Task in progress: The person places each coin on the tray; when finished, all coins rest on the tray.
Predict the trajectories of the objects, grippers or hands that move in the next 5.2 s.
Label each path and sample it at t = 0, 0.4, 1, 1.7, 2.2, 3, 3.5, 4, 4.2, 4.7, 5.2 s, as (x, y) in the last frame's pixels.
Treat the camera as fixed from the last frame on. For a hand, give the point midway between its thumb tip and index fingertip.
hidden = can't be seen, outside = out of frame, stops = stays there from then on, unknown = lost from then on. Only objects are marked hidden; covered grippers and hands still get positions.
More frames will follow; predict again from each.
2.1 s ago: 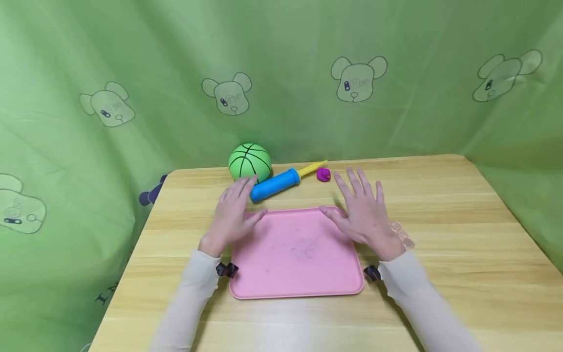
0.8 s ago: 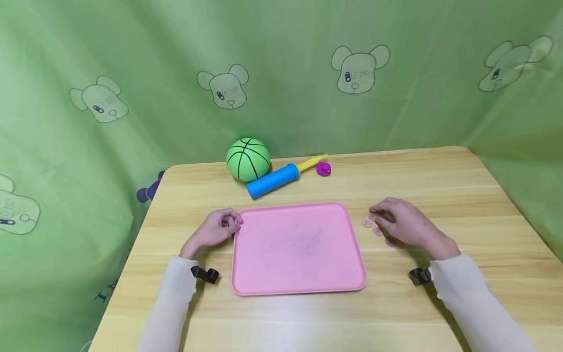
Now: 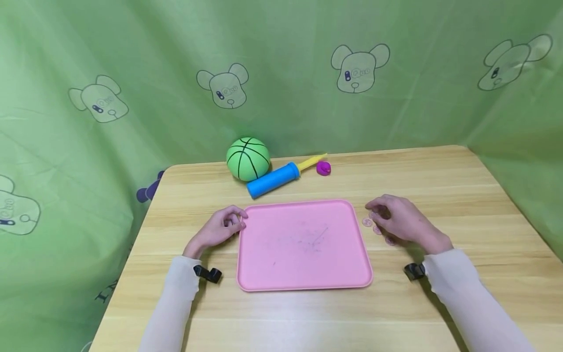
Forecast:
small copper coin: (373, 215) (371, 212) (334, 210) (283, 219) (267, 225) stops
right hand: (381, 211) (379, 211) (347, 205) (295, 214) (280, 222) (302, 207) (341, 202) (374, 211) (375, 217) stops

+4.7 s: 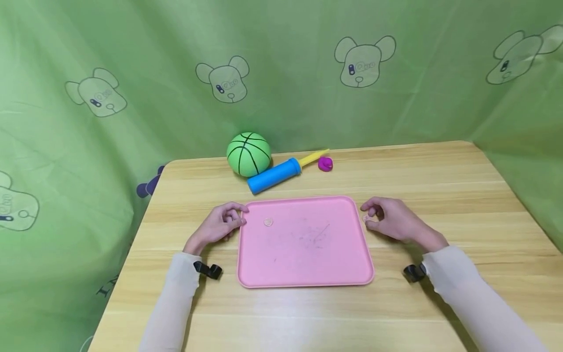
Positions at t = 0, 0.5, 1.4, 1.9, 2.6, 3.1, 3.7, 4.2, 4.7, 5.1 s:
small copper coin: (367, 218) (362, 216) (311, 213) (285, 217) (283, 221) stops
right hand: (375, 217) (374, 216) (322, 210) (296, 210) (295, 217) (302, 208) (339, 209) (382, 201) (399, 210) (399, 212)

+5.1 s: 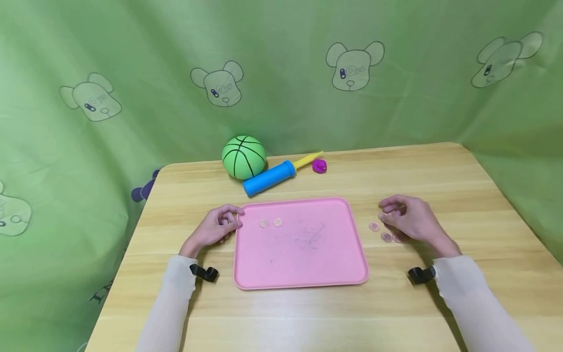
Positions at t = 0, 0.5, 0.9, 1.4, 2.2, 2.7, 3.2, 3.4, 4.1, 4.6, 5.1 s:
small copper coin: (382, 216) (382, 216) (381, 215) (376, 214) (348, 208) (317, 208) (298, 215) (294, 218) stops
right hand: (391, 211) (389, 211) (388, 212) (382, 211) (359, 203) (331, 204) (311, 210) (305, 212) (307, 208) (308, 212) (320, 205)

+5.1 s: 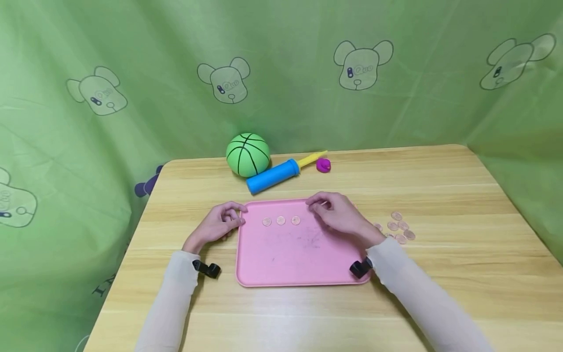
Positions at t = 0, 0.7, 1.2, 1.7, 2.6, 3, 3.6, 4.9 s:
small copper coin: (396, 216) (396, 216) (396, 216) (396, 216) (396, 216) (397, 215) (397, 214) (334, 208)
right hand: (324, 205) (375, 198) (393, 198) (403, 204) (405, 212) (405, 213) (403, 214) (347, 206)

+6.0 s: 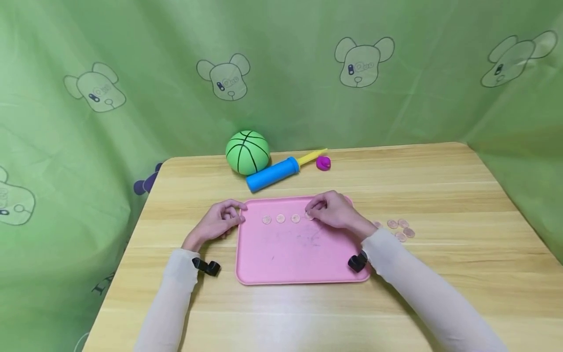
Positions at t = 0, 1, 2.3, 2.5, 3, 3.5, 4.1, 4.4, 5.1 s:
small copper coin: (377, 225) (377, 225) (377, 225) (377, 225) (378, 224) (379, 222) (362, 215) (357, 208) (328, 213)
right hand: (321, 210) (348, 200) (385, 223) (385, 223) (385, 221) (386, 225) (374, 214) (367, 206) (342, 209)

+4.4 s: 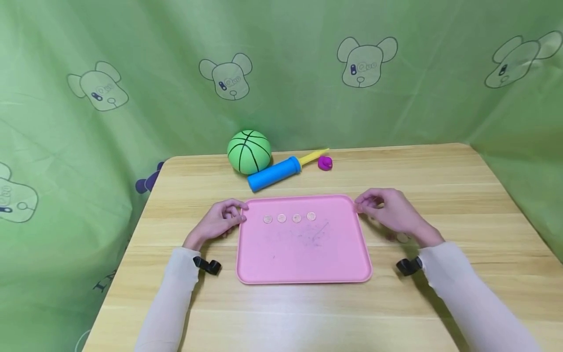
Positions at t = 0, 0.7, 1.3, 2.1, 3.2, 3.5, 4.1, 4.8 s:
small copper coin: (358, 208) (329, 214) stops
right hand: (369, 207) (343, 210) (343, 210) (362, 202) (401, 214) (404, 219) (399, 220) (395, 217)

